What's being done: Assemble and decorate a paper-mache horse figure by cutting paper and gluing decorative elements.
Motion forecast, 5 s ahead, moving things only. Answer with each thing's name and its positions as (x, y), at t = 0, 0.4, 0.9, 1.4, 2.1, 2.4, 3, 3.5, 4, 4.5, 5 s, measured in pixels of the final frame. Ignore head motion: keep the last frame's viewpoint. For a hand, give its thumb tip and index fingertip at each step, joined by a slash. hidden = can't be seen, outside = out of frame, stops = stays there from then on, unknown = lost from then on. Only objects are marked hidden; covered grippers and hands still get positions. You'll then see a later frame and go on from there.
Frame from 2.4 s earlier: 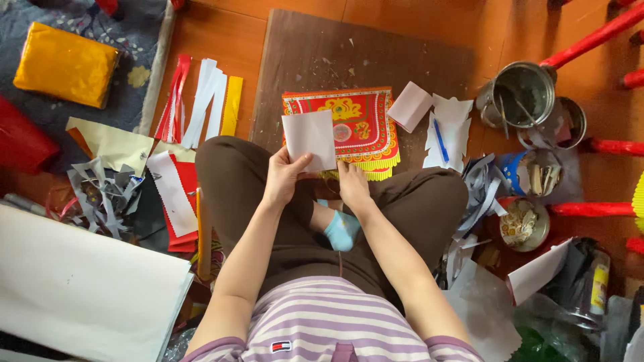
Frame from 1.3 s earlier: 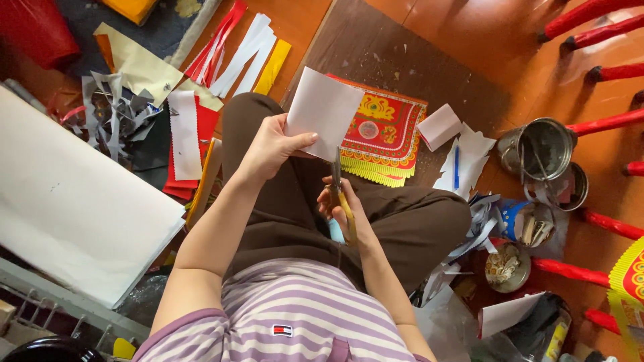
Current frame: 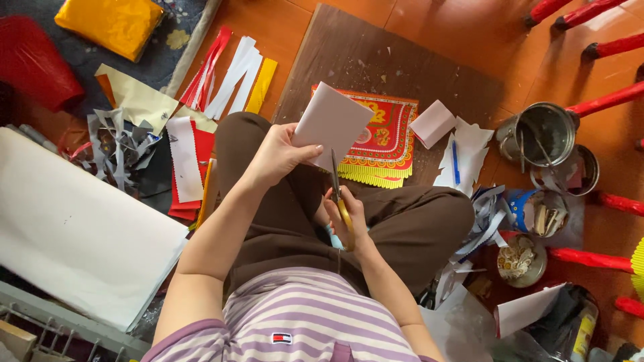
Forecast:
yellow-handled scissors: (338, 193) (344, 192) (348, 189) (352, 191) (349, 191) (355, 190) (359, 187) (359, 183) (363, 171) (346, 132) (345, 125)
folded red paper with white backing: (331, 126) (346, 138) (354, 140) (355, 148) (354, 147) (358, 157) (354, 168) (347, 173) (353, 158) (332, 133) (324, 122)
left hand: (326, 150)/(320, 138) (331, 159)/(331, 148) (346, 149)/(342, 144) (352, 156)/(349, 152) (350, 143)/(341, 144) (352, 156)/(347, 157) (362, 162)/(356, 164) (363, 146)/(358, 147) (367, 133)/(363, 135) (335, 114)/(335, 114) (322, 99)/(321, 101)
right hand: (326, 200)/(325, 200) (332, 195)/(329, 194) (335, 192)/(332, 190) (336, 187)/(335, 189) (334, 195)/(354, 165) (337, 195)/(340, 178) (343, 189)/(342, 186) (355, 168)/(344, 171) (348, 170)/(350, 159) (342, 131)/(336, 129) (338, 125)/(339, 130)

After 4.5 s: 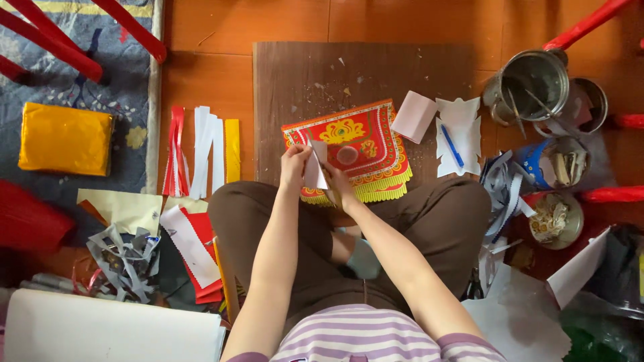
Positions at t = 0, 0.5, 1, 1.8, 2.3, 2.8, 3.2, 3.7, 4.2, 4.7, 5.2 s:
yellow-handled scissors: (325, 173) (321, 166) (378, 146) (393, 141) (407, 127) (414, 133) stops
folded red paper with white backing: (313, 169) (301, 164) (303, 172) (311, 174) (308, 164) (314, 175) (316, 175) (322, 168) (322, 173) (318, 183) (329, 181)
white triangular paper offcuts: hidden (325, 173) (325, 173) (325, 173) (325, 173) (358, 105) (343, 105) (450, 68) (454, 81) (500, 158) (486, 155)
small folded pale pink paper: (414, 117) (414, 117) (414, 117) (414, 117) (414, 117) (414, 117) (414, 117) (414, 117) (417, 80) (481, 147) (477, 149)
left hand: (309, 150)/(309, 150) (291, 143)/(291, 145) (288, 138)/(306, 146) (302, 138)/(313, 151) (298, 134)/(309, 146) (325, 141)/(328, 148) (327, 140)/(330, 143) (327, 138)/(330, 142) (328, 144)/(325, 148) (322, 159)/(315, 162) (317, 161)/(317, 163)
right hand: (322, 170)/(315, 169) (315, 165)/(318, 168) (365, 156)/(372, 155) (395, 157)/(395, 140) (407, 138)/(416, 121) (348, 137)/(354, 133) (323, 145)/(330, 147) (416, 97)/(427, 92) (425, 97)/(429, 89) (484, 159)/(490, 160) (392, 186)/(390, 180)

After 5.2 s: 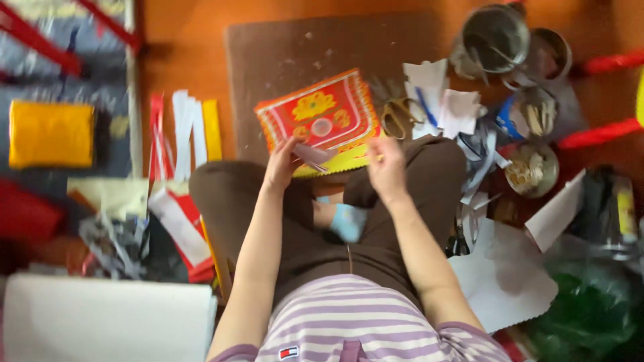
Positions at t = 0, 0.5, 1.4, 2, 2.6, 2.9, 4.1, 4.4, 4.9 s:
folded red paper with white backing: (313, 155) (313, 172) (318, 172) (343, 166) (330, 182) (332, 186) (315, 176) (320, 190) (319, 190)
left hand: (299, 136)/(300, 139) (318, 155)/(321, 157) (327, 150)/(325, 148) (295, 136)/(282, 129) (329, 164)/(328, 162) (333, 168)/(332, 165) (310, 173)/(313, 160) (316, 205)/(322, 183) (329, 187)/(330, 190)
right hand: (371, 147)/(369, 142) (311, 174)/(313, 158) (330, 161)/(327, 159) (344, 153)/(342, 150) (331, 157)/(332, 150) (335, 155)/(335, 155) (333, 174)/(333, 164) (338, 171)/(335, 170) (334, 168)/(327, 155)

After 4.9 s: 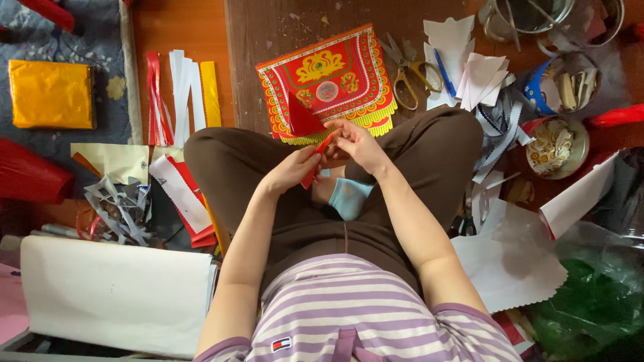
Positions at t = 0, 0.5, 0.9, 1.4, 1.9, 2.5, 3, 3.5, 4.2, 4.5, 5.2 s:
folded red paper with white backing: (316, 163) (322, 162) (323, 162) (325, 149) (325, 163) (338, 153) (331, 156) (317, 131) (302, 108) (313, 109) (316, 107)
left hand: (327, 160)/(328, 163) (327, 152)/(329, 159) (325, 146)/(331, 162) (324, 149)/(331, 163) (326, 146)/(333, 157) (330, 156)/(330, 155) (333, 149)/(330, 149) (309, 127)/(313, 125) (285, 102)/(287, 99) (297, 108)/(299, 98) (295, 108)/(296, 102)
right hand: (333, 140)/(326, 126) (324, 132)/(326, 136) (327, 129)/(325, 130) (341, 112)/(327, 122) (324, 133)/(326, 134) (339, 120)/(345, 128) (336, 119)/(331, 127) (325, 148)/(327, 149) (300, 286)/(265, 286) (303, 122)/(307, 104) (307, 121)/(307, 119)

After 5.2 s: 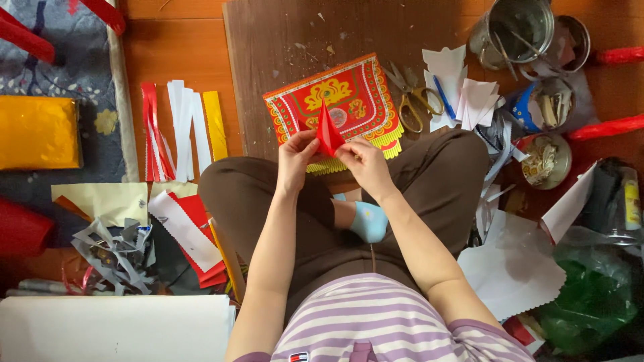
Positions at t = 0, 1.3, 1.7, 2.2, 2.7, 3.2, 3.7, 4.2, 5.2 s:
folded red paper with white backing: (328, 134) (367, 100) stops
red paper triangle: hidden (281, 112) (292, 115) (299, 128) (323, 139) (361, 178) (370, 203) (367, 210) (371, 151)
red and white paper scrap: hidden (299, 141) (463, 113) (476, 213) (471, 217) (466, 221) stops
left hand: (319, 140)/(318, 133) (279, 125)/(269, 117) (293, 133)/(284, 117) (298, 129)/(290, 126) (315, 141)/(310, 135) (352, 181)/(348, 172) (356, 190)/(361, 189) (364, 197)/(369, 184) (347, 169)/(350, 171)
right hand: (336, 154)/(336, 152) (300, 152)/(304, 135) (466, 136)/(478, 119) (480, 231)/(481, 222) (478, 206)/(490, 196) (365, 171)/(373, 166) (374, 187)/(371, 188) (365, 207)/(367, 205) (378, 158)/(385, 150)

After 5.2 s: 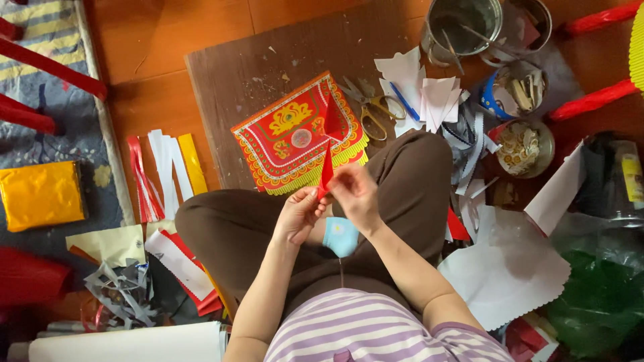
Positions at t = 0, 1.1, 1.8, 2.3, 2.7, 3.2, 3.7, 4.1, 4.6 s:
folded red paper with white backing: (334, 120) (334, 120) (334, 120) (334, 120) (334, 120) (334, 120) (334, 120) (334, 120) (322, 126)
red paper triangle: (326, 173) (330, 189) (331, 180) (329, 173) (294, 172) (318, 178) (321, 171) hidden hidden
small cream stapler: (523, 97) (523, 97) (519, 83) (484, 99) (312, 184) (323, 177) (335, 170) (345, 164) (347, 156)
left hand: (316, 190)/(320, 192) (319, 205)/(321, 208) (321, 193)/(324, 197) (319, 182)/(318, 187) (286, 188)/(285, 185) (298, 193)/(303, 187) (306, 188)/(307, 173) (314, 151)/(312, 133) (317, 139)/(315, 135)
right hand: (330, 179)/(334, 171) (403, 131)/(390, 127) (532, 81)/(533, 80) (478, 96)/(484, 92) (309, 187)/(307, 179) (308, 194)/(309, 195) (316, 185)/(319, 183) (352, 144)/(339, 142) (334, 154)/(336, 151)

